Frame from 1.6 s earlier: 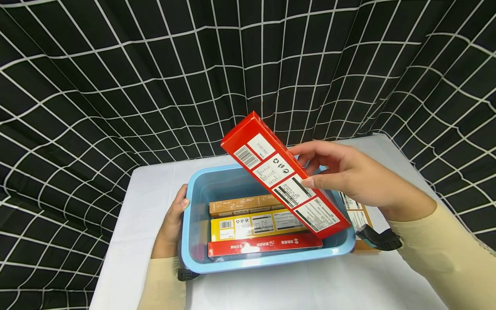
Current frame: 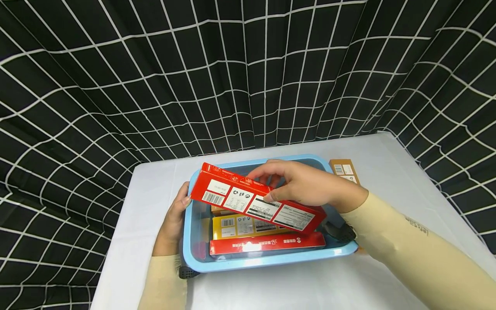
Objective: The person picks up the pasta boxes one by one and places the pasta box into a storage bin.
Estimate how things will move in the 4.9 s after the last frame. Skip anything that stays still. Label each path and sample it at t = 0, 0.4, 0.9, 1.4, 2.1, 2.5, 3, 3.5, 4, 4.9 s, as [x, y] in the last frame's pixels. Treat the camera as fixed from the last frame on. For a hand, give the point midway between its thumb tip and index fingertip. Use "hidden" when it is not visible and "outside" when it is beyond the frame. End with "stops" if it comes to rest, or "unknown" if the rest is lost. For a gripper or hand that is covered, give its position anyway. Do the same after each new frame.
red pasta box: [257, 201] [260, 211] [264, 221] [265, 223] [266, 225] [266, 224] [269, 219] stops
right hand: [260, 189] [258, 202] [262, 214] [263, 216] [265, 218] [265, 215] [262, 208] [261, 204] [259, 199] [265, 176]

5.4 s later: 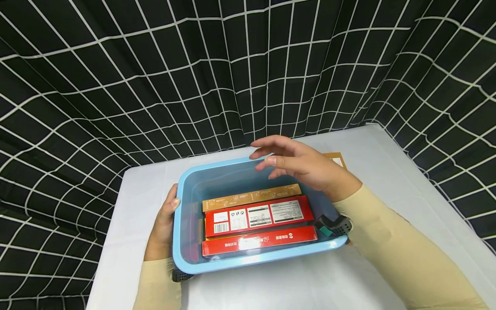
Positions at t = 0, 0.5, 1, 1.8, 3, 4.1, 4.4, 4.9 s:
right hand: [265, 152] [279, 136] [304, 125] [327, 130] [344, 142] [355, 153] [358, 157] [355, 166]

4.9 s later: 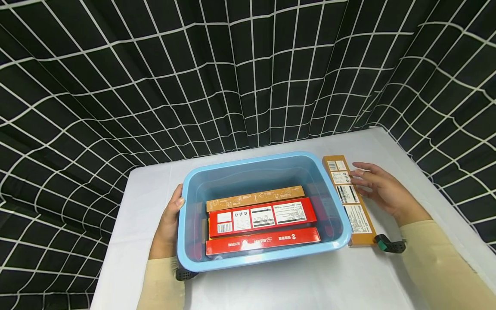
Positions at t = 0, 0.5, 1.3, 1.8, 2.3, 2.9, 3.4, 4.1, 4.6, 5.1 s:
orange-brown pasta box: [348, 198] [348, 198] [349, 199] [346, 198] [347, 198] [347, 197] [347, 193] [350, 183] [353, 178] [355, 173]
right hand: [358, 168] [356, 173] [353, 185] [347, 186] [350, 184] [350, 183] [356, 176] [361, 168] [365, 162] [367, 158]

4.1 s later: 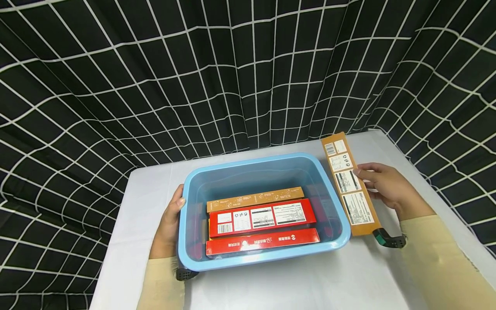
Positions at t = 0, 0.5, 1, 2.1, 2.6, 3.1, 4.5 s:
orange-brown pasta box: [350, 184] [352, 179] [354, 174] [356, 162] [356, 157] [353, 153] [338, 140]
right hand: [360, 169] [364, 164] [366, 159] [368, 147] [368, 141] [367, 137] [355, 125]

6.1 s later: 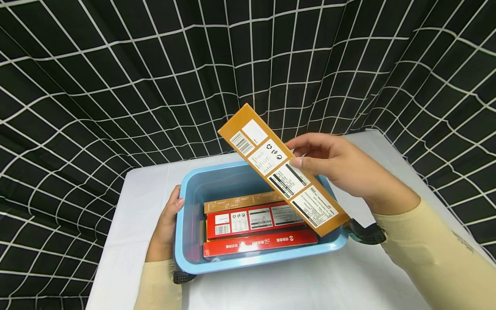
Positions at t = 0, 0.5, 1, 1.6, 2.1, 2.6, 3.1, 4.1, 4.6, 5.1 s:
orange-brown pasta box: [284, 174] [271, 185] [263, 197] [255, 206] [252, 217] [255, 227] [258, 234] [262, 217] stops
right hand: [293, 155] [277, 169] [265, 181] [254, 191] [250, 207] [254, 219] [256, 224] [252, 204] [251, 183] [260, 168]

